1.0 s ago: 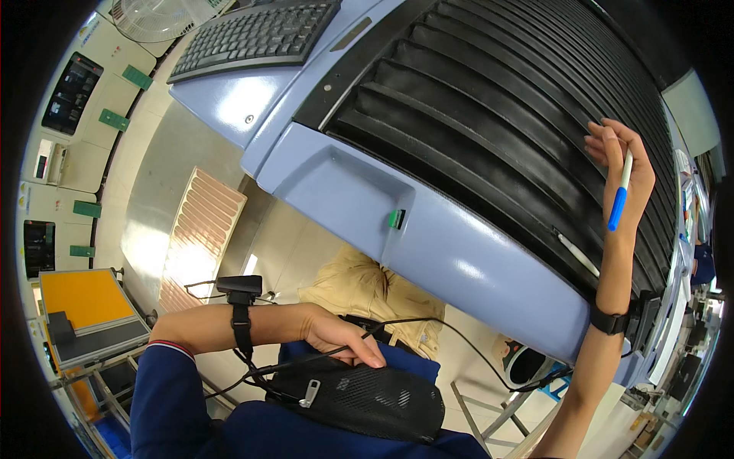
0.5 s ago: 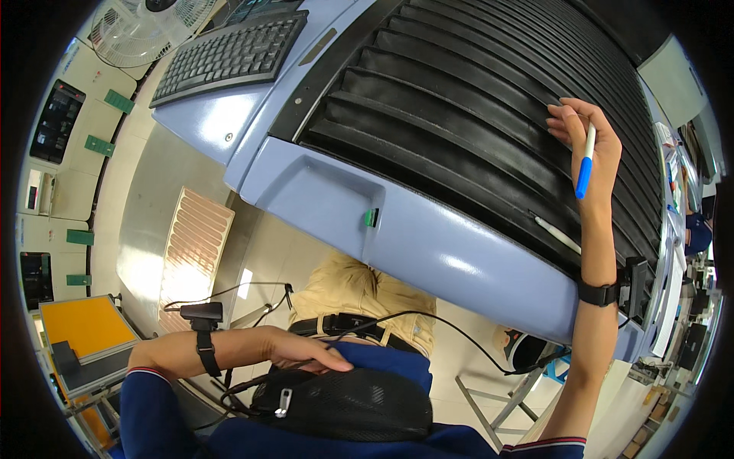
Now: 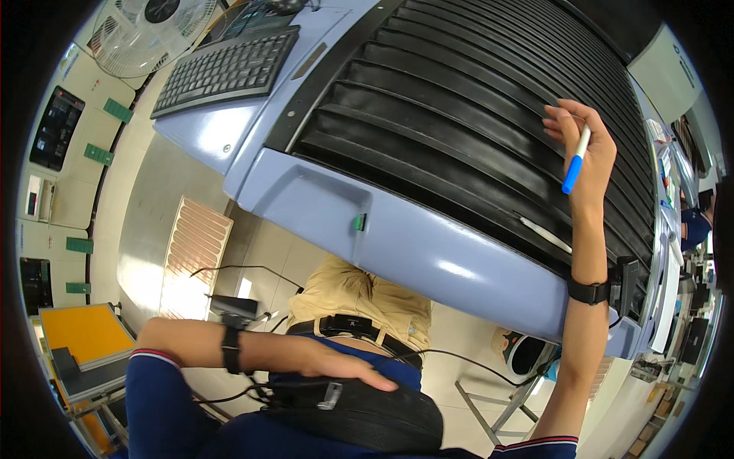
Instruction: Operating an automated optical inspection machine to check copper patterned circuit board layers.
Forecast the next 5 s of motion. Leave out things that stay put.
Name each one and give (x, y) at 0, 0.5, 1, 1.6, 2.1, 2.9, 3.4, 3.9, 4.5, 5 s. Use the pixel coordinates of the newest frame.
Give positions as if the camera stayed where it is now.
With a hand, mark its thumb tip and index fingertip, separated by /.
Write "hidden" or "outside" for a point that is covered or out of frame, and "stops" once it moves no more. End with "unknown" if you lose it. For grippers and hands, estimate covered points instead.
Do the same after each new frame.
white pen with blue cap: (577, 158) (568, 156) (578, 167) (590, 153) (565, 163) hidden hidden (566, 164) (559, 172) (541, 176)
copper patterned circuit sheet: hidden hidden hidden outside (522, 51) hidden (533, 57) (529, 59) (524, 67) (529, 68)
left hand: (398, 387)/(388, 375) (378, 381)/(368, 382) (363, 346)/(345, 324) (459, 50)/(453, 40) (427, 85)/(408, 50) (495, 48)/(482, 9) (474, 73)/(467, 38) (448, 94)/(435, 53) (438, 104)/(418, 61) (421, 90)/(401, 58)
right hand: (564, 111)/(559, 104) (555, 109)/(549, 102) (563, 115)/(557, 109) (591, 123)/(592, 118) (556, 143)/(562, 133) (680, 139)/(683, 139) (621, 124)/(600, 116) (552, 144)/(565, 128) (544, 150)/(554, 132) (528, 151)/(542, 134)

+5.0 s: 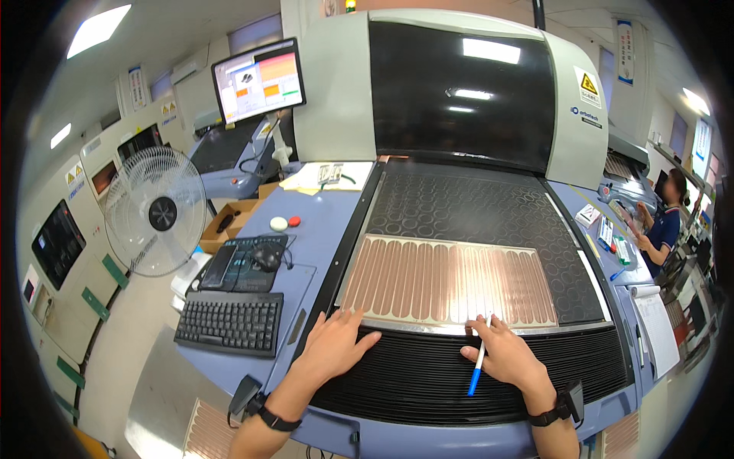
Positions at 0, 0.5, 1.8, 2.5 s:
white pen with blue cap: (479, 359) (469, 358) (481, 376) (497, 355)
copper patterned circuit sheet: (450, 283) (466, 287) hidden hidden
left hand: (375, 338)/(357, 312) (224, 348)/(206, 335) (438, 378)/(449, 362) (452, 374)/(459, 359)
right hand: (463, 350)/(474, 326) (457, 353)/(471, 331) (456, 355)/(458, 344) (478, 341)/(479, 333)

